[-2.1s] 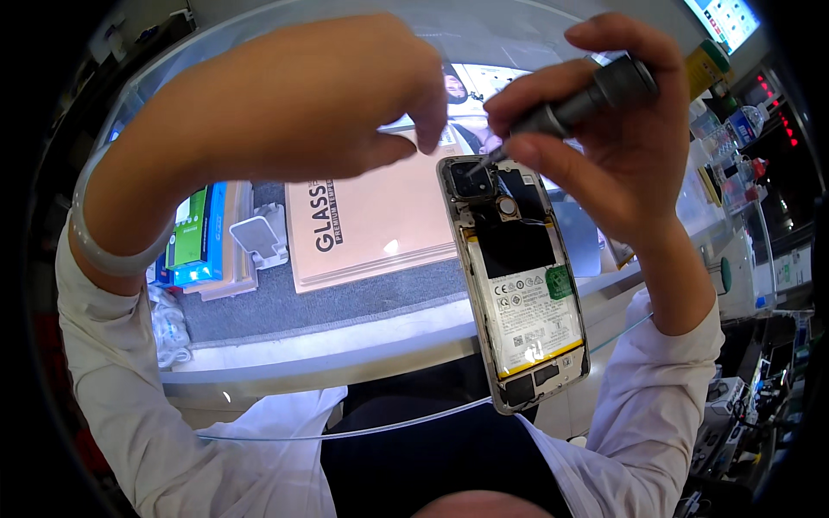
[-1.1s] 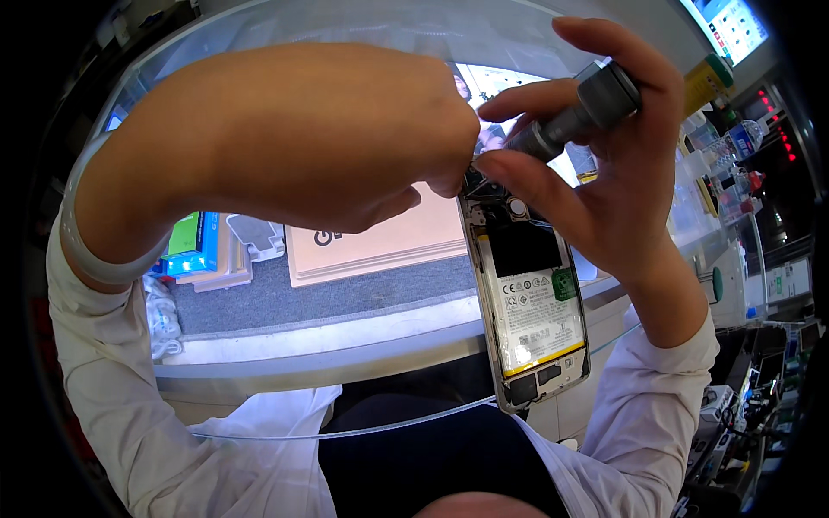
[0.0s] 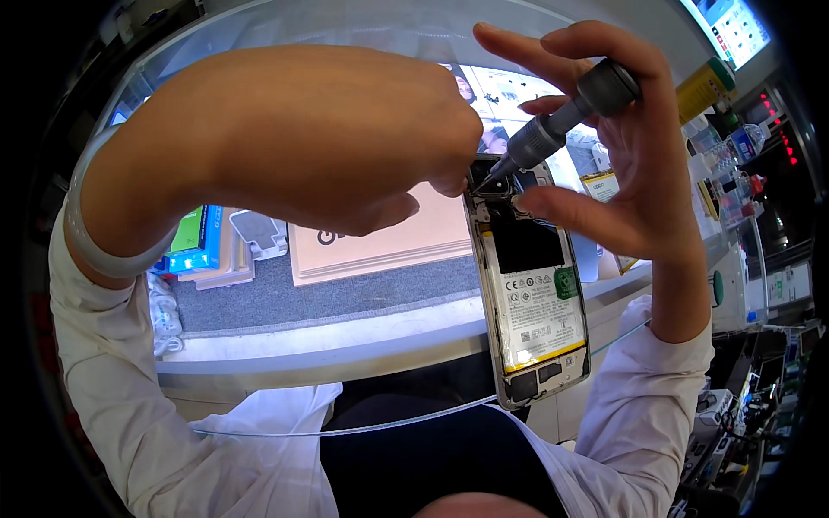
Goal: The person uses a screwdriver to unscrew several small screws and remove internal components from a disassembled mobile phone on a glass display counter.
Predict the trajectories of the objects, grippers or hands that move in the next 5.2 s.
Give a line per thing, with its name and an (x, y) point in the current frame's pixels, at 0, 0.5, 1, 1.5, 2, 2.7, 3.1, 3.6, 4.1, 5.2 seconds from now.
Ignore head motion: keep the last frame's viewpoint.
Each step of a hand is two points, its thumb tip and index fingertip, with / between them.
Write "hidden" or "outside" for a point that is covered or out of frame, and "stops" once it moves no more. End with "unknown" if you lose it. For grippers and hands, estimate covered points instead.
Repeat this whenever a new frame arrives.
gray precision screwdriver: (562, 122) (566, 125) (567, 122) (567, 121) (566, 122) (577, 129) (572, 129) (570, 125) (572, 127) (606, 66)
left hand: (383, 200)/(433, 179) (382, 202)/(430, 180) (384, 202)/(428, 181) (386, 201)/(432, 180) (385, 203)/(433, 180) (388, 203)/(436, 180) (390, 205)/(440, 184) (383, 210)/(428, 183) (383, 208)/(429, 182) (502, 100)/(480, 86)
right hand: (539, 160)/(553, 35) (544, 169)/(557, 36) (554, 156)/(561, 35) (551, 154)/(560, 38) (536, 168)/(559, 36) (549, 169)/(582, 29) (542, 170)/(572, 37) (542, 163)/(564, 37) (531, 176)/(572, 35) (585, 68)/(651, 13)

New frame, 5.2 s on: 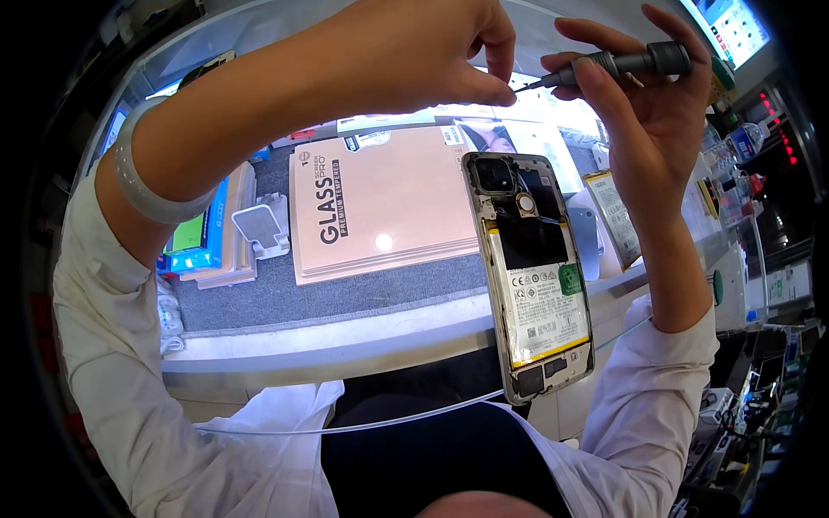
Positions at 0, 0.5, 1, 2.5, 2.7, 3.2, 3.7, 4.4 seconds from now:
gray precision screwdriver: (609, 67) (597, 57) (636, 60) (618, 99) (592, 132) (593, 221) (580, 228) (577, 280)
opened phone with white battery: (532, 276) (532, 276) (532, 276) (499, 216) (489, 219) (472, 216) stops
left hand: (507, 100)/(484, 86) (466, 89)/(462, 80) (498, 282)/(543, 226) (419, 384)/(470, 321) (414, 340)/(456, 281) (421, 314)/(435, 297) (444, 308)/(407, 307) (417, 287)/(421, 278)
right hand: (588, 69)/(653, 15) (578, 59)/(630, 9) (622, 46)/(669, 10) (574, 135)/(650, 31) (528, 207)/(607, 5) (534, 291)/(685, 74) (519, 299)/(673, 88) (519, 311)/(674, 199)

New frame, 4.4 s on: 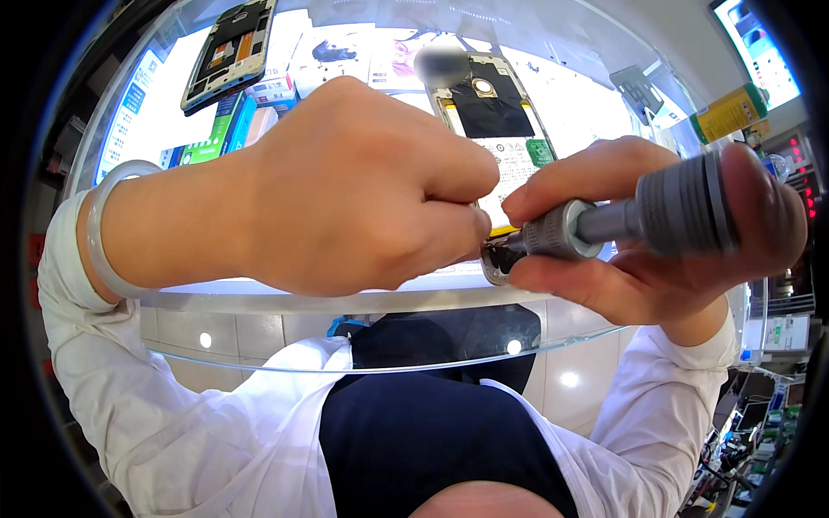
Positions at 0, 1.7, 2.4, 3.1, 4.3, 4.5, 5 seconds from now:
gray precision screwdriver: (609, 223) (610, 169) (598, 144) (602, 150) (582, 109) (583, 114) (581, 120)
left hand: (432, 230)/(437, 221) (427, 239)/(454, 224) (432, 241)/(457, 226) (431, 243)/(446, 227) (442, 239)/(455, 233) stops
right hand: (537, 268)/(712, 121) (539, 248)/(704, 12) (552, 242)/outside (554, 221)/(674, 2) (559, 168)/(595, 11) (563, 165)/(608, 14) (550, 175)/(595, 20)

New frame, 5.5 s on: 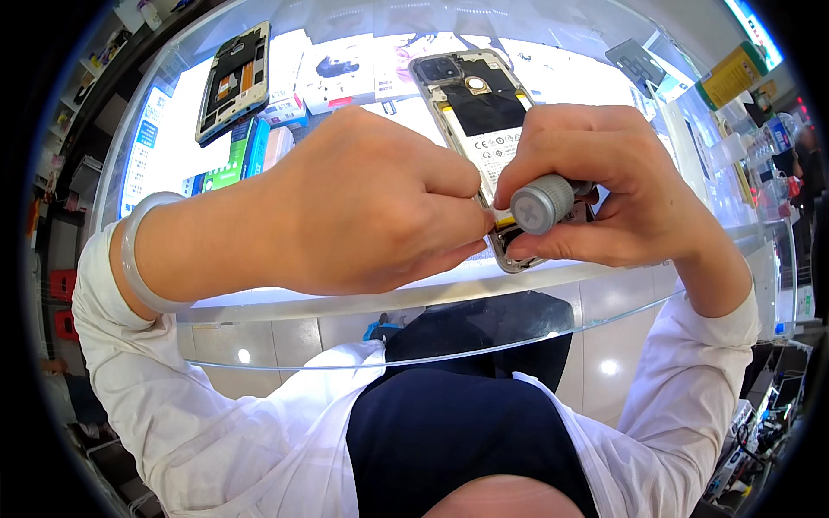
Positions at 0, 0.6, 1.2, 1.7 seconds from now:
gray precision screwdriver: (551, 201) (519, 238) (569, 180) (554, 193)
left hand: (452, 240)/(455, 230) (457, 244)/(449, 227) (452, 238)/(463, 229) (468, 223)/(476, 194)
right hand: (519, 231)/(519, 203) (546, 234)/(507, 213) (559, 215)/(540, 174) (530, 213)/(522, 177)

